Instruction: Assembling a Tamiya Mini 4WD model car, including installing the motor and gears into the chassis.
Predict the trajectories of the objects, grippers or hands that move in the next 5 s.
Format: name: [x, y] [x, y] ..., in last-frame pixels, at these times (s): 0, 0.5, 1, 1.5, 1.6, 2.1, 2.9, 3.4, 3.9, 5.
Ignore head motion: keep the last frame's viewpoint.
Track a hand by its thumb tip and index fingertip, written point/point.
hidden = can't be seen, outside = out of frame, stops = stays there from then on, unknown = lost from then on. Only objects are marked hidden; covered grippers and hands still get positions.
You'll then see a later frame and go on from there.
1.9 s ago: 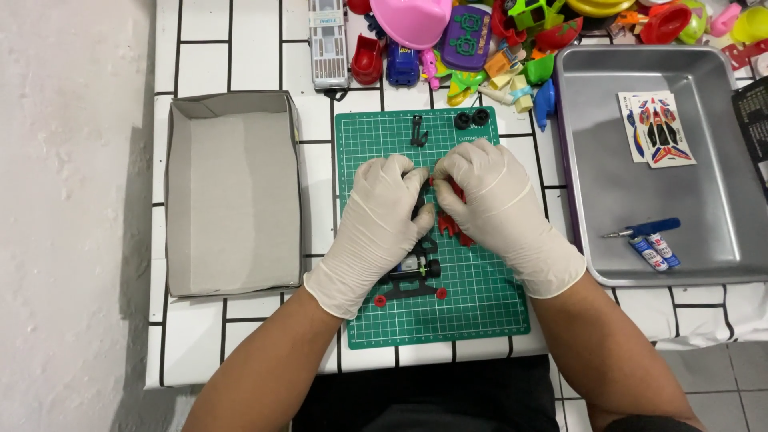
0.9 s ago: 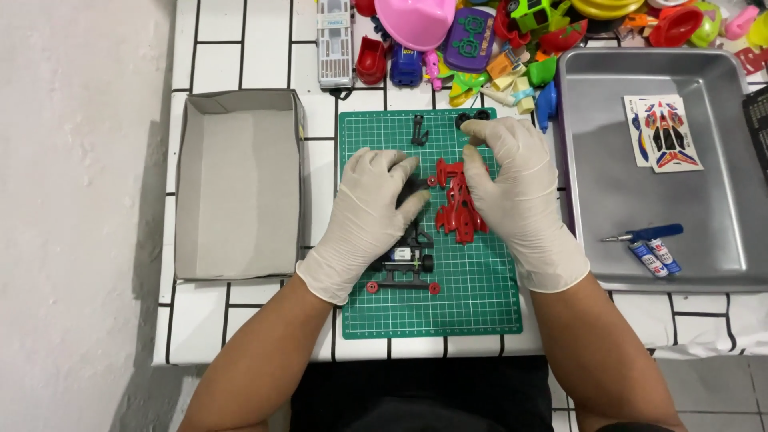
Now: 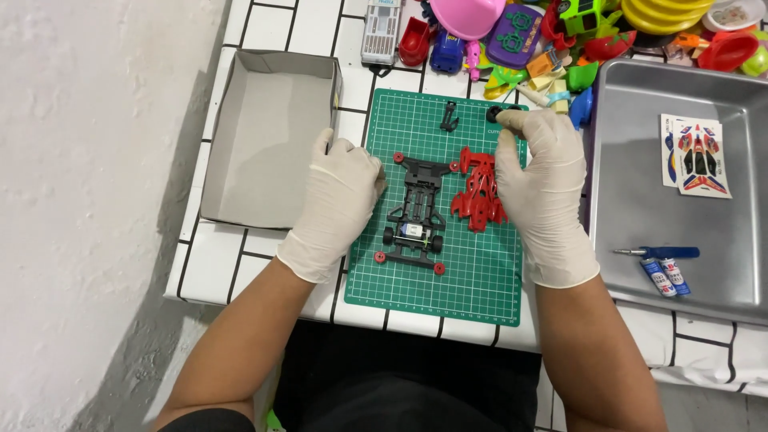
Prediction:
left hand: [384, 181]/[374, 174] [381, 160]/[374, 162] [443, 146]/[447, 143] [438, 148]/[444, 143] [440, 151]/[444, 145] [440, 151]/[442, 145] [436, 153]/[437, 152] [437, 152]/[440, 150] [412, 191]/[412, 147] [422, 189]/[423, 120]
right hand: [511, 132]/[500, 116] [484, 144]/[476, 127] [437, 149]/[443, 138] [440, 147]/[446, 143] [441, 145]/[445, 144] [445, 152]/[449, 149] [432, 158]/[440, 152] [435, 157]/[441, 155] [451, 151]/[457, 148] [439, 175]/[432, 166]

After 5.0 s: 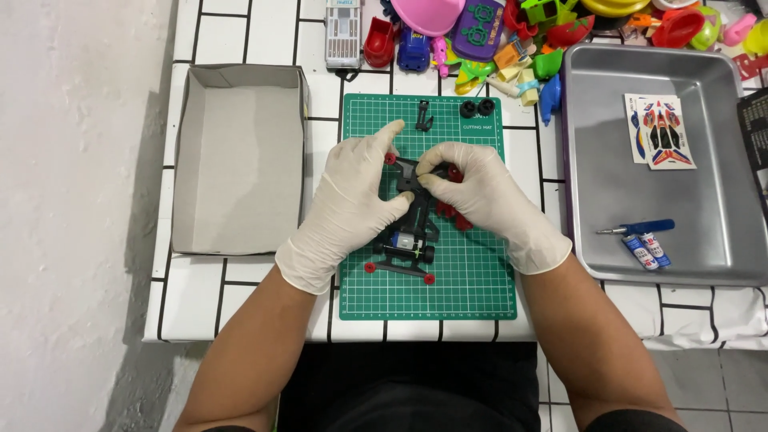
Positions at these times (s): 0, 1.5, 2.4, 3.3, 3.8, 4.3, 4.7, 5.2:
black model car chassis with motor and red rollers: [410, 221] [424, 243] stops
left hand: [407, 196]/[400, 126] [425, 212]/[419, 189] stops

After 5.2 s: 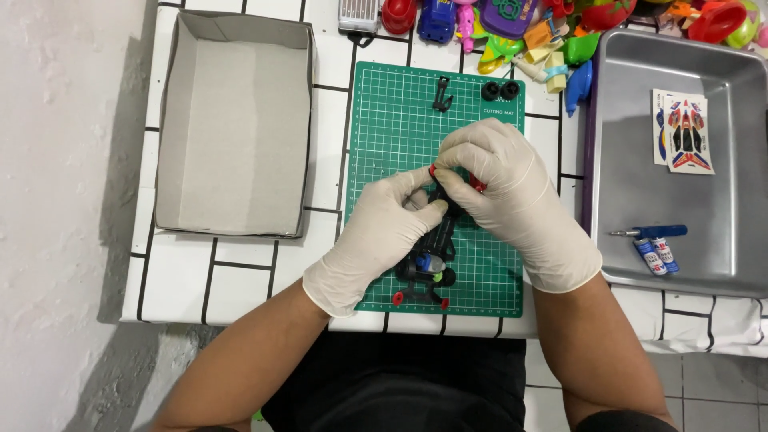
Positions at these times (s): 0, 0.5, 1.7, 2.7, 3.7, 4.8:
black model car chassis with motor and red rollers: [437, 236] [435, 236] [433, 237] [416, 198] [414, 202] [427, 208]
left hand: [444, 209]/[439, 178] [443, 210]/[441, 180] [442, 205]/[435, 179] [427, 169]/[418, 147] [383, 161]/[368, 167] [462, 278]/[470, 272]
right hand: [435, 165]/[440, 166] [438, 165]/[440, 166] [444, 165]/[442, 149] [430, 175]/[427, 134] [424, 179]/[415, 153] [480, 285]/[490, 284]

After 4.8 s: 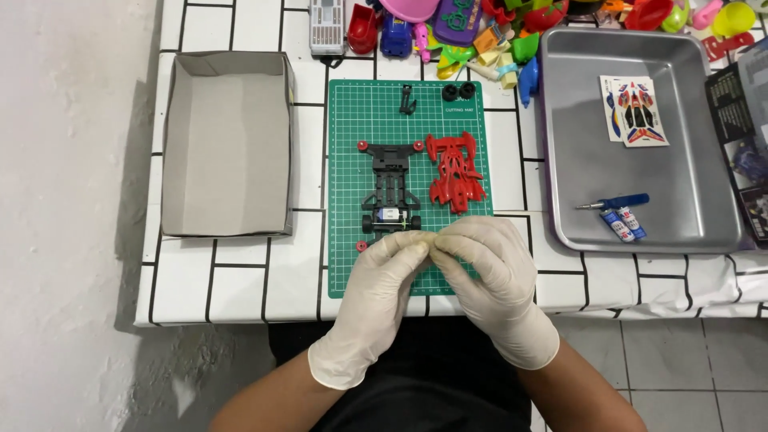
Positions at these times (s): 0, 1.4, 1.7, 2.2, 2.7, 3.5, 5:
left hand: [424, 247]/[431, 240] [446, 262]/[449, 260] [445, 263]/[445, 254] [408, 253]/[412, 211] [389, 270]/[399, 248] [406, 249]/[412, 251] [409, 257]/[409, 240]
right hand: [433, 244]/[439, 240] [448, 265]/[455, 258] [447, 262]/[452, 257] [443, 250]/[446, 248] [432, 254]/[430, 254] [435, 247]/[432, 246] [437, 265]/[438, 263]

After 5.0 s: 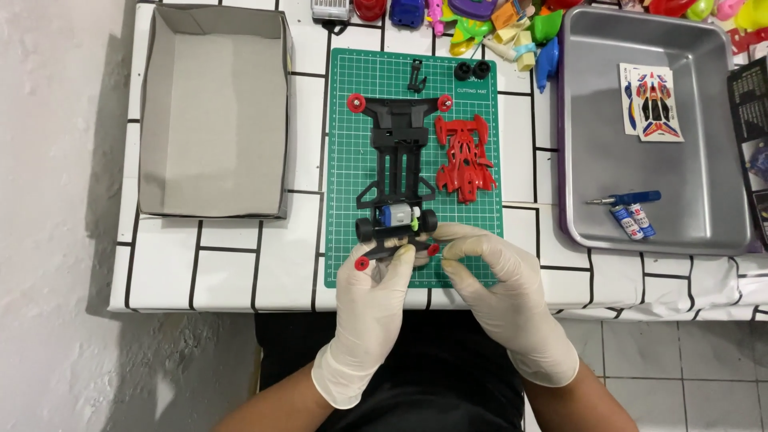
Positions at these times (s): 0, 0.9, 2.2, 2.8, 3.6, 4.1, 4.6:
black model car chassis with motor and red rollers: [398, 178] [399, 184] [406, 189] [408, 192] [382, 178] stops
left hand: [413, 251]/[414, 232] [412, 255]/[410, 234] [411, 252]/[408, 226] [408, 251]/[402, 226] [400, 245]/[399, 224] stops
right hand: [443, 260]/[445, 258] [439, 252]/[440, 249] [438, 245]/[440, 246] [433, 243]/[437, 244] [427, 243]/[435, 237] [429, 240]/[430, 241] [425, 241]/[423, 241]

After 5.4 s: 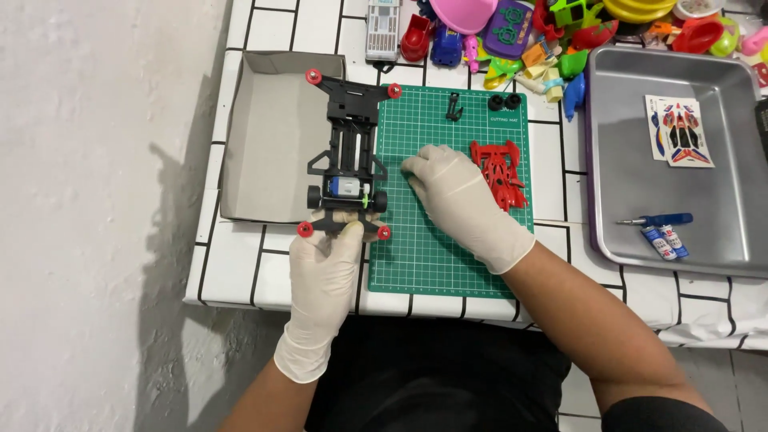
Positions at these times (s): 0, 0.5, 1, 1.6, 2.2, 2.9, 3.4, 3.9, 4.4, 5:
black model car chassis with motor and red rollers: [349, 157] [364, 163] [417, 202] [473, 277] [472, 277] [465, 278] [464, 280] [461, 279] [459, 235] [433, 176]
left hand: [366, 225]/[369, 217] [362, 224]/[365, 220] [396, 232]/[403, 239] [458, 273]/[444, 298] [460, 275]/[437, 294] [453, 276]/[427, 291] [452, 275]/[428, 287] [448, 275]/[423, 289] [437, 252]/[431, 274] [433, 214]/[443, 225]
right hand: [417, 181]/[406, 171] [408, 171]/[406, 170] [510, 199]/[505, 200] [464, 236]/[457, 234] [456, 238]/[448, 232] [447, 240]/[444, 230] [442, 241]/[442, 234] [445, 241]/[440, 234] [447, 234]/[445, 207] [533, 256]/[535, 235]

